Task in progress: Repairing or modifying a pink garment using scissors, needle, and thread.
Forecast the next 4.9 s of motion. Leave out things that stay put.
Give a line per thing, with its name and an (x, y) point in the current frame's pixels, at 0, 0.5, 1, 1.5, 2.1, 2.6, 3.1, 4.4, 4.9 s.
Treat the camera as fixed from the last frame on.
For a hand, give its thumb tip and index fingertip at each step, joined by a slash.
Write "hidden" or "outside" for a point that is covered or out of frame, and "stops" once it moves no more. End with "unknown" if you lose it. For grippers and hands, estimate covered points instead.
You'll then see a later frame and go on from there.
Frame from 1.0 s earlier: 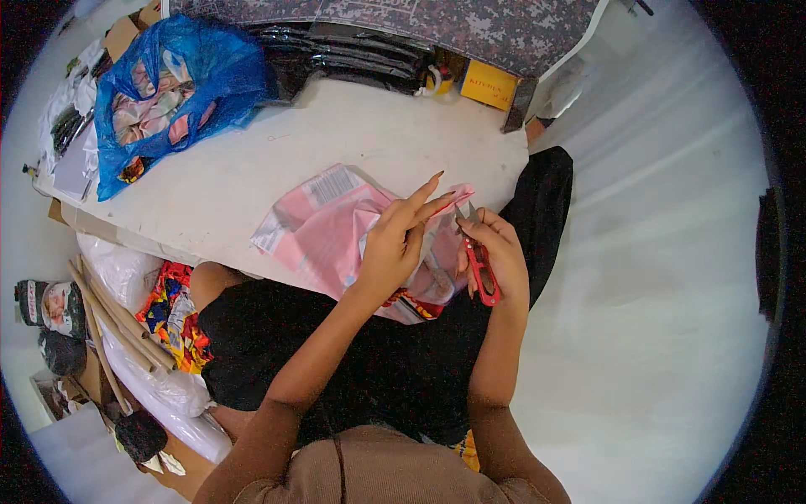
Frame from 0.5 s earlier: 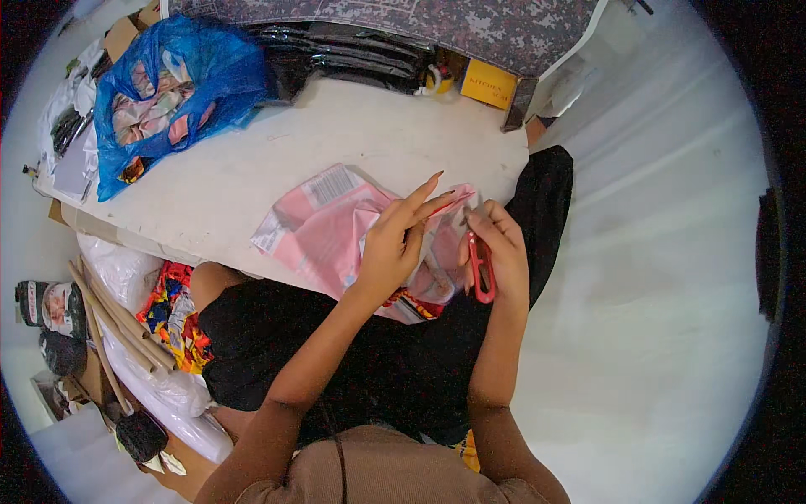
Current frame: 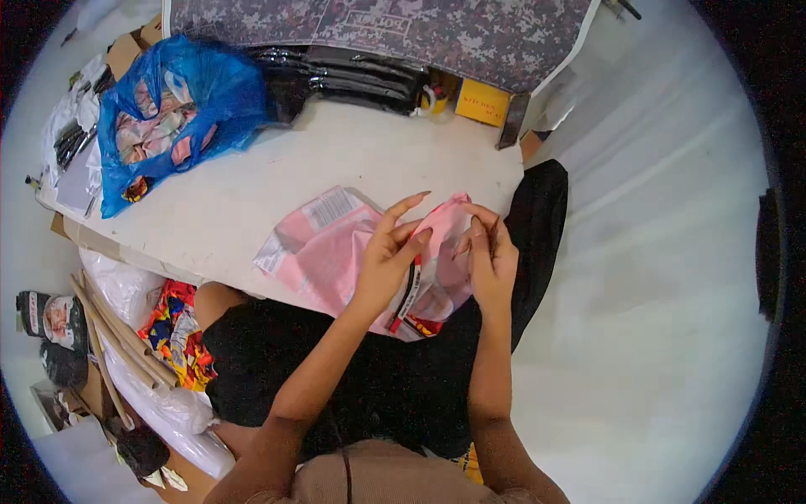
pink patterned garment: (353, 258) (359, 256) (349, 257) (352, 257) (351, 259) (355, 258) (335, 246) (322, 262) (328, 264)
red thread snips: (479, 246) (484, 238) (478, 245) (475, 244) (493, 247) (505, 253) (499, 260) (509, 266) (474, 288)
left hand: (423, 239)/(422, 203) (433, 243)/(435, 211) (419, 231)/(413, 212) (423, 235)/(407, 218) (431, 242)/(423, 226) (436, 258)/(426, 258) (417, 261)/(391, 252) (414, 244)/(425, 217) (422, 252)/(429, 224)
right hand: (467, 225)/(467, 210) (460, 220)/(469, 202) (455, 228)/(457, 220) (452, 230)/(456, 223) (461, 238)/(465, 239) (482, 232)/(487, 236) (483, 242)/(497, 222) (513, 248)/(523, 223) (453, 289)/(474, 266)

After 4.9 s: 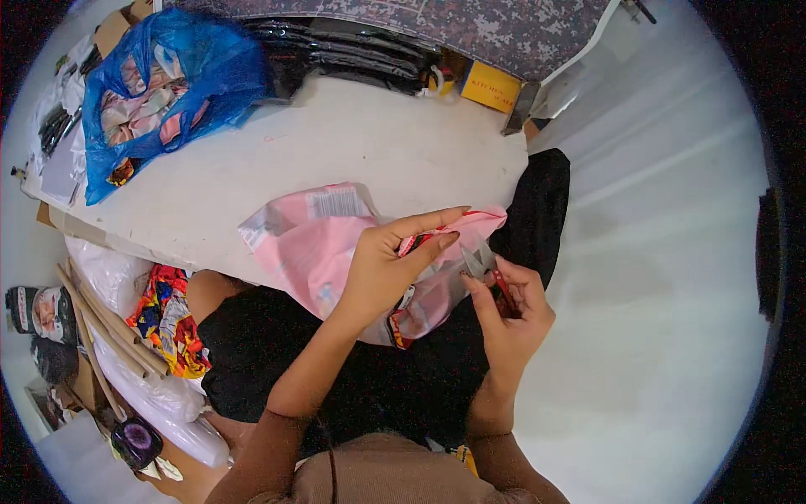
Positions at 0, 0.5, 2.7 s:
red thread snips: (496, 282) (491, 279) (537, 274)
left hand: (446, 243)/(453, 214) (448, 253)/(461, 215) (445, 297)/(473, 268)
right hand: (474, 283)/(497, 260) (473, 275)/(492, 263) (500, 290)/(552, 269)

